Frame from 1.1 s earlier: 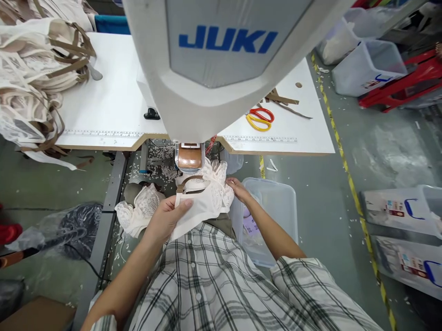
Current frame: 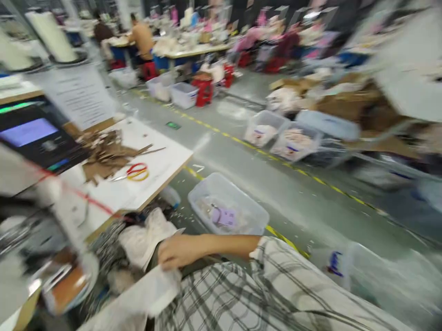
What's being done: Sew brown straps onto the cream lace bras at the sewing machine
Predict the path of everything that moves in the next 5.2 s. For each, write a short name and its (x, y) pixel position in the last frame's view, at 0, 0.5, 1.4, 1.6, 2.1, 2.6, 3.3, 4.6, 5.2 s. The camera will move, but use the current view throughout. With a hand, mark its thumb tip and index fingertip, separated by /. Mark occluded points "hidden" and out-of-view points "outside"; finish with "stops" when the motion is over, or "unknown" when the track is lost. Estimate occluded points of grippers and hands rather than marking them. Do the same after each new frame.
cream lace bra with brown straps: (148, 257) (129, 271) (119, 275) (116, 276) (112, 276) (99, 298) (103, 291) (107, 285) (111, 282)
right hand: (160, 273)/(162, 270) (151, 254)/(152, 251) (121, 263)/(126, 266) (118, 278)/(121, 279) outside/(111, 314) (122, 287)/(121, 290) (113, 318)/(115, 320) (123, 302)/(121, 302) (121, 310)/(125, 306)

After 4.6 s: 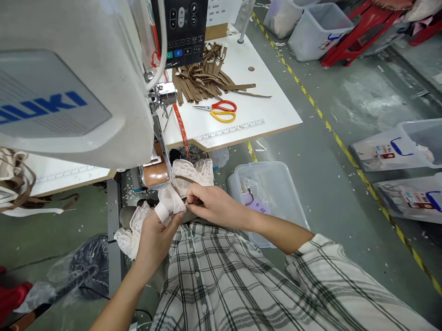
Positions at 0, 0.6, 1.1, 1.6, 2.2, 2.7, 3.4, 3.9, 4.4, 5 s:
cream lace bra with brown straps: (182, 186) (184, 186) (179, 184) (137, 208) (137, 186) (137, 185) (134, 185) (158, 189) (160, 188) (165, 184)
left hand: (184, 213)/(184, 206) (183, 209)/(182, 207) (182, 201)/(178, 205) (110, 276)/(99, 206) (156, 199)/(157, 179) (161, 196)/(159, 172) (154, 197)/(160, 174) (166, 193)/(152, 171) (166, 189)/(153, 169) (171, 188)/(155, 164)
right hand: (191, 206)/(192, 206) (190, 211)/(190, 210) (186, 204)/(190, 208) (165, 194)/(167, 195) (160, 175)/(167, 177) (162, 166)/(159, 170) (172, 165)/(160, 160) unknown

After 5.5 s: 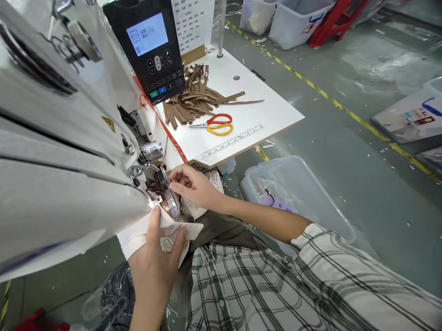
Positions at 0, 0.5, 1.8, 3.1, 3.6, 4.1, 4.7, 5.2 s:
cream lace bra with brown straps: (168, 230) (180, 232) (190, 221) (184, 225) (185, 225) (180, 233) (181, 232) (175, 236)
red and yellow scissors: (215, 124) (215, 124) (215, 124) (228, 185) (208, 240) (210, 248) (197, 256) (211, 168)
left hand: (180, 230)/(159, 206) (214, 249)/(176, 230) (187, 234)/(192, 238) (169, 242)/(176, 241) (173, 243)/(179, 247) (162, 246)/(168, 254) (166, 245)/(172, 255) (154, 246)/(164, 255)
right hand: (170, 187)/(170, 180) (186, 229)/(190, 222) (195, 230)/(187, 219) (229, 197)/(222, 185) (212, 252)/(203, 236) (220, 259)/(205, 240) (204, 254)/(195, 241) (215, 174)/(211, 163)

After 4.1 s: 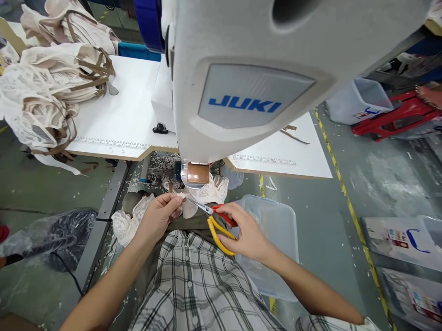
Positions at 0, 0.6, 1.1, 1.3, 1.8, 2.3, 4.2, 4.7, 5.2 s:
cream lace bra with brown straps: (202, 195) (201, 196) (200, 194) (198, 201) (219, 204) (191, 182) (199, 183) stops
red and yellow scissors: (216, 222) (209, 220) (253, 162) (264, 131) stops
left hand: (183, 196)/(180, 206) (183, 197)/(181, 209) (179, 190)/(180, 204) (192, 201)/(185, 221) (203, 223)/(209, 195) unknown
right hand: (219, 235)/(215, 213) (209, 224)/(205, 210) (252, 169)/(252, 159) (215, 199)/(211, 181) (238, 181)/(231, 189) (215, 168)/(216, 170) unknown

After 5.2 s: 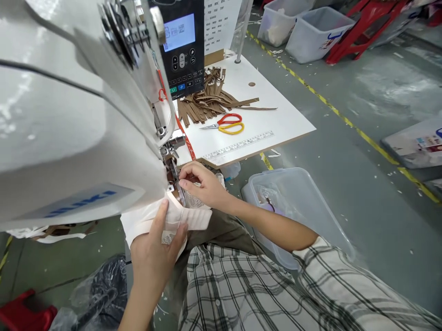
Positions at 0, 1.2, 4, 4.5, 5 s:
cream lace bra with brown straps: (173, 217) (204, 215) hidden outside hidden
left hand: (182, 225)/(165, 204) (217, 261)/(199, 229) unknown
right hand: (181, 182)/(182, 182) (212, 218)/(207, 220) unknown

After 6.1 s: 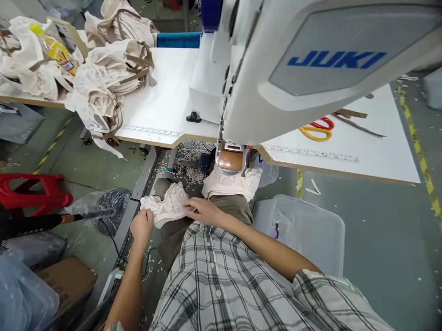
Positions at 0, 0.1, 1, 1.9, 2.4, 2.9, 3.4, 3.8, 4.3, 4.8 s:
cream lace bra with brown straps: (166, 205) (165, 207) (230, 226) (222, 200) (211, 216) (209, 217) (211, 218) (208, 219) (218, 228) (220, 218)
left hand: (154, 210)/(153, 218) (161, 216)/(160, 227) (244, 217)/(241, 222) (198, 177)/(192, 172) (251, 203)/(250, 198) (245, 202)/(241, 204) (240, 198)/(237, 204) (233, 201)/(231, 204) (226, 206)/(228, 211) (238, 197)/(238, 203)
right hand: (185, 214)/(183, 207) (177, 219)/(177, 208) (260, 192)/(251, 194) (366, 165)/(341, 167) (255, 204)/(254, 212) (250, 208)/(248, 211) (255, 199)/(252, 202) (244, 220)/(238, 221) (239, 218)/(236, 223) (248, 212)/(240, 214)

